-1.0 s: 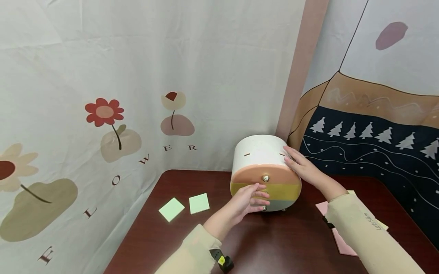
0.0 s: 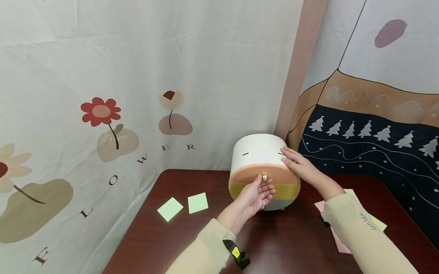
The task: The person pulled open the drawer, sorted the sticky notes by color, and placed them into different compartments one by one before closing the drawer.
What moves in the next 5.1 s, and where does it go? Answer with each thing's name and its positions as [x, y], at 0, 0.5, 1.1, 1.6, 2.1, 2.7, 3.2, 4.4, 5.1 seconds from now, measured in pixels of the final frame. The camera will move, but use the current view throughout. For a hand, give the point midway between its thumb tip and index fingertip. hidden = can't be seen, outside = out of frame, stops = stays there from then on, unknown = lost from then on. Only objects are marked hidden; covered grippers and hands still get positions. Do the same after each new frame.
peach drawer with gold knob: [264, 174] [264, 175] [264, 177] [265, 179] [266, 181] [267, 183] stops
left hand: [262, 178] [263, 179] [263, 182] [264, 186] [264, 190] [265, 193] [266, 197] [261, 222] [216, 208]

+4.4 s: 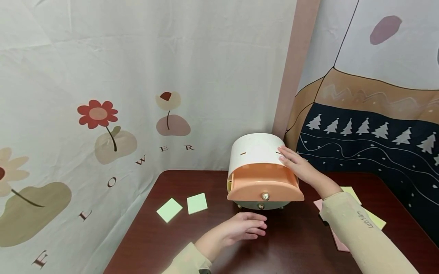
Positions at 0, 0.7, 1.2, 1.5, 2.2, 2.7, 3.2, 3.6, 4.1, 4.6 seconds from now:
left hand: [259, 222] [215, 208] [199, 199] [195, 198] [193, 201] [196, 203] [195, 198] [194, 197] [193, 198] [196, 200]

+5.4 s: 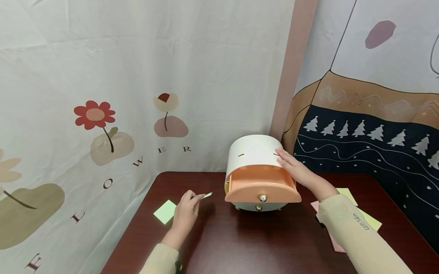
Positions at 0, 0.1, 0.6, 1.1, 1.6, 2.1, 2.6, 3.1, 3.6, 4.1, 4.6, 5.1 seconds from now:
green sticky note pad: [204, 196] [205, 195] [205, 190] [207, 187] [211, 184] [217, 184] [222, 183] [230, 182] [238, 181] [245, 181] stops
left hand: [196, 198] [195, 197] [195, 196] [197, 192] [200, 190] [204, 187] [209, 186] [217, 185] [224, 183] [231, 181] [234, 180] [236, 183]

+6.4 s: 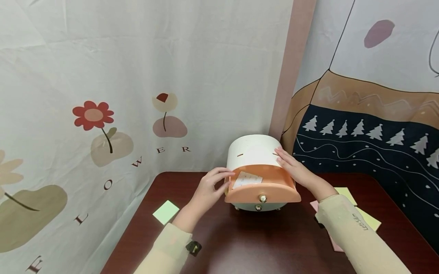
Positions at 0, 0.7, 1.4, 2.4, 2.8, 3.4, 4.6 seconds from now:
left hand: [227, 180] [210, 181] [188, 195] [162, 205] [159, 207] stops

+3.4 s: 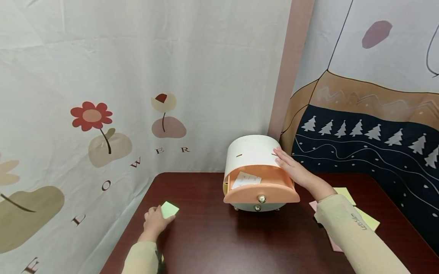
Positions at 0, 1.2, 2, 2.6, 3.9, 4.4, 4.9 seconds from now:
green sticky note pad: [169, 210] [168, 213] [171, 210] [175, 208] [185, 197] [192, 192] [199, 188]
left hand: [159, 212] [160, 209] [161, 204] [165, 204] [174, 199] [179, 195] [186, 191]

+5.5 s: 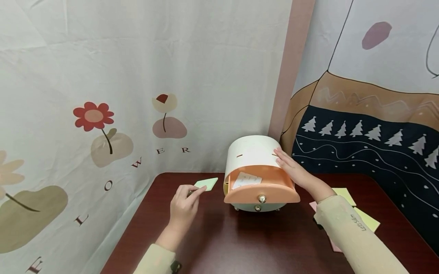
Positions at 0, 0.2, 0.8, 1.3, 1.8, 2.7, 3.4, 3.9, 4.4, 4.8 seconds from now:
green sticky note pad: [206, 184] [209, 184] [217, 183] [224, 182] [234, 180] [248, 176] stops
left hand: [194, 189] [196, 189] [204, 189] [210, 187] [219, 183] [237, 175] [241, 175] [240, 178] [240, 176] [236, 173]

